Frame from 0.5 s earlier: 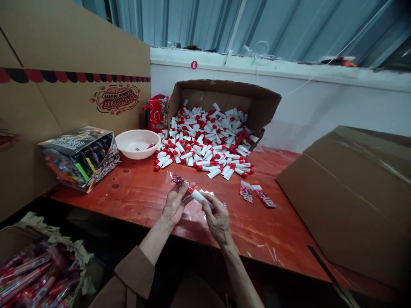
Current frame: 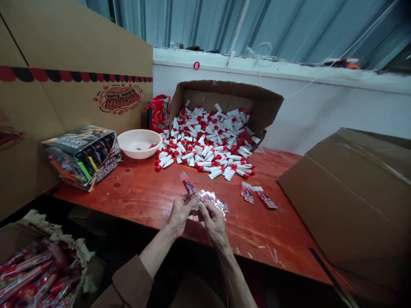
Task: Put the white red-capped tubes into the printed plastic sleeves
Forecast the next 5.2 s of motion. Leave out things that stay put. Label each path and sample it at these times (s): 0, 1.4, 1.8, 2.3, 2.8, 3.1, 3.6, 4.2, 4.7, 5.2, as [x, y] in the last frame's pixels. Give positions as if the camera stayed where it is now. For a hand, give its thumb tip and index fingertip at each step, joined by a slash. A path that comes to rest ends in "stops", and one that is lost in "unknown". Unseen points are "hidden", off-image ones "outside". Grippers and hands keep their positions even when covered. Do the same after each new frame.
white red-capped tube: [216, 173] [216, 173] [216, 173] [216, 173] [216, 181] [214, 189] [222, 193] [208, 197] [192, 204] hidden
printed plastic sleeve: hidden [210, 194] [200, 199] [187, 183] [187, 184] [187, 185] [201, 179] [203, 195] [190, 203] hidden
left hand: [198, 195]/[198, 196] [104, 237]/[107, 225] [198, 194]/[198, 198] [181, 177]/[182, 184] [180, 180]/[183, 184] [181, 179]/[184, 182] [213, 184]/[212, 184] [205, 190]/[204, 187] [194, 203]/[195, 200] unknown
right hand: [200, 205]/[197, 213] [214, 196]/[216, 198] [201, 202]/[202, 204] [219, 174]/[214, 173] [217, 182]/[216, 179] [213, 191]/[214, 187] [219, 195]/[218, 192] [214, 209]/[208, 218] [196, 221]/[195, 231] [217, 202]/[218, 205]

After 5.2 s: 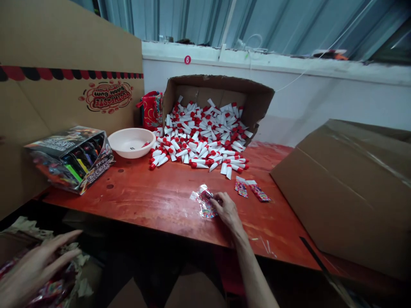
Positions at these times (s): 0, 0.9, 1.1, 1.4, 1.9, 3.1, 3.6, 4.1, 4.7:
white red-capped tube: [229, 171] [226, 170] [227, 171] [225, 176] [225, 176] [208, 185] [203, 190] [202, 188] [203, 186]
printed plastic sleeve: [207, 195] [193, 182] [194, 188] [197, 186] [195, 180] [183, 176] [182, 177] [181, 175] [178, 176]
right hand: [211, 198]/[213, 201] [216, 172]/[219, 171] [227, 174]/[230, 172] [207, 185]/[206, 181] [203, 187]/[206, 195] [209, 189]/[204, 186] [205, 194]/[201, 191] [205, 193]/[201, 189] [203, 191]/[201, 185]

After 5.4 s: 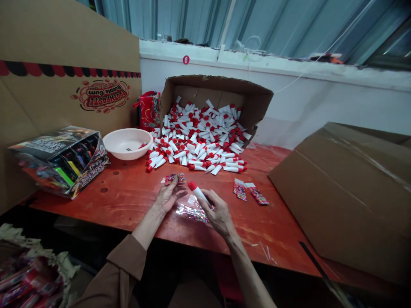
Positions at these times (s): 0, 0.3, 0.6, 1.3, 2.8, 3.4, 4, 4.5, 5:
white red-capped tube: [199, 193] [199, 192] [198, 193] [198, 193] [194, 195] [191, 195] [188, 192] [185, 200] hidden
printed plastic sleeve: [173, 180] [175, 182] [175, 183] [174, 182] [174, 180] [180, 177] [186, 190] [185, 200] hidden
left hand: [178, 176]/[179, 180] [180, 182]/[181, 182] [181, 183]/[182, 183] [180, 181]/[181, 183] [181, 182]/[182, 184] [186, 183]/[188, 186] [186, 186]/[189, 185] [181, 193]/[185, 192] unknown
right hand: [201, 197]/[197, 194] [200, 198]/[197, 192] [200, 198]/[197, 194] [199, 199]/[197, 194] [195, 200]/[192, 196] [191, 198]/[188, 196] [193, 203]/[196, 215] [191, 214]/[192, 221] [188, 208]/[190, 209]

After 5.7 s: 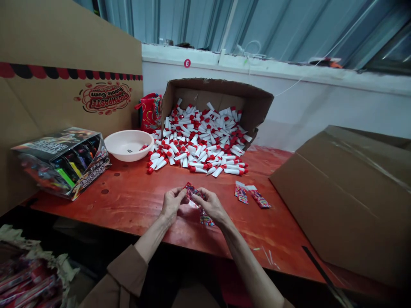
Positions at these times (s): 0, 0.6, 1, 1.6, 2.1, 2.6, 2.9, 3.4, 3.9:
white red-capped tube: [199, 170] [199, 170] [197, 169] [187, 187] [190, 188] stops
printed plastic sleeve: [191, 192] [173, 177] stops
left hand: [187, 188]/[187, 190] [175, 171]/[175, 176] [168, 170]/[168, 175] [167, 173]/[168, 177] [172, 173]/[171, 176] [175, 176]/[173, 176] stops
right hand: [191, 194]/[193, 198] [176, 176]/[176, 182] [197, 171]/[196, 169] [188, 189]/[187, 188] [190, 191]/[189, 188] [187, 192]/[187, 189] [188, 191]/[187, 189] [187, 194]/[186, 192] [187, 192]/[187, 189]

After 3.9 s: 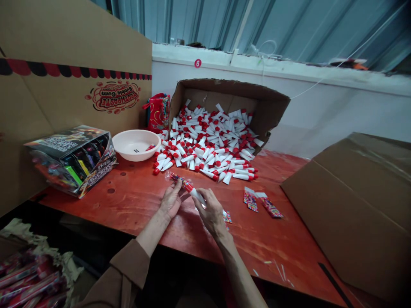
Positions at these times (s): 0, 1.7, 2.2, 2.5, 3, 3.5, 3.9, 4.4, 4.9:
white red-capped tube: [196, 195] [180, 202] hidden hidden hidden hidden hidden hidden hidden
printed plastic sleeve: [178, 180] [181, 204] hidden hidden hidden hidden hidden hidden hidden
white red-capped tube: hidden hidden hidden hidden hidden hidden hidden [208, 171] [209, 187]
printed plastic sleeve: hidden hidden hidden [211, 204] [203, 193] [194, 193] [189, 188] [182, 182] [185, 184]
left hand: [182, 179]/[183, 181] [183, 199]/[185, 195] [92, 244]/[98, 229] [182, 210]/[182, 202] [201, 187]/[201, 190] [192, 185]/[190, 187] [190, 179]/[187, 185] [177, 173]/[177, 180] [181, 173]/[181, 181]
right hand: [196, 197]/[195, 193] [204, 212]/[203, 215] [201, 202]/[202, 204] [209, 193]/[209, 195] [207, 194]/[207, 190] [204, 199]/[204, 195] [195, 182]/[195, 193] [205, 173]/[209, 176] [205, 188]/[206, 185]

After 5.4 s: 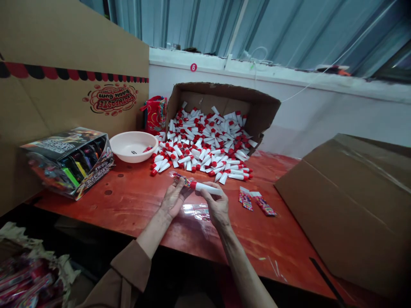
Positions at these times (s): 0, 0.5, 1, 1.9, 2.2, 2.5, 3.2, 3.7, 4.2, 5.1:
white red-capped tube: [205, 188] [202, 191] [198, 191] [187, 221] [187, 221] [185, 216] [197, 199] [204, 206] [196, 200] [200, 191]
printed plastic sleeve: [180, 180] [178, 177] [177, 173] [179, 177] [180, 182] [169, 182] [177, 185] [178, 184] [181, 186] [183, 186]
left hand: [185, 177]/[186, 179] [183, 178]/[188, 178] [183, 178]/[188, 177] [185, 181]/[186, 182] [181, 180]/[182, 180] [164, 175]/[168, 175] [172, 179]/[178, 178] [170, 179]/[177, 178] [175, 180]/[182, 180] [180, 180]/[186, 182]
right hand: [202, 189]/[204, 185] [196, 192]/[199, 186] [195, 191]/[194, 185] [190, 187]/[189, 185] [186, 188]/[185, 189] [182, 219]/[183, 212] [191, 197]/[184, 193] [199, 190]/[193, 196] [190, 190]/[183, 192] [191, 189]/[191, 191]

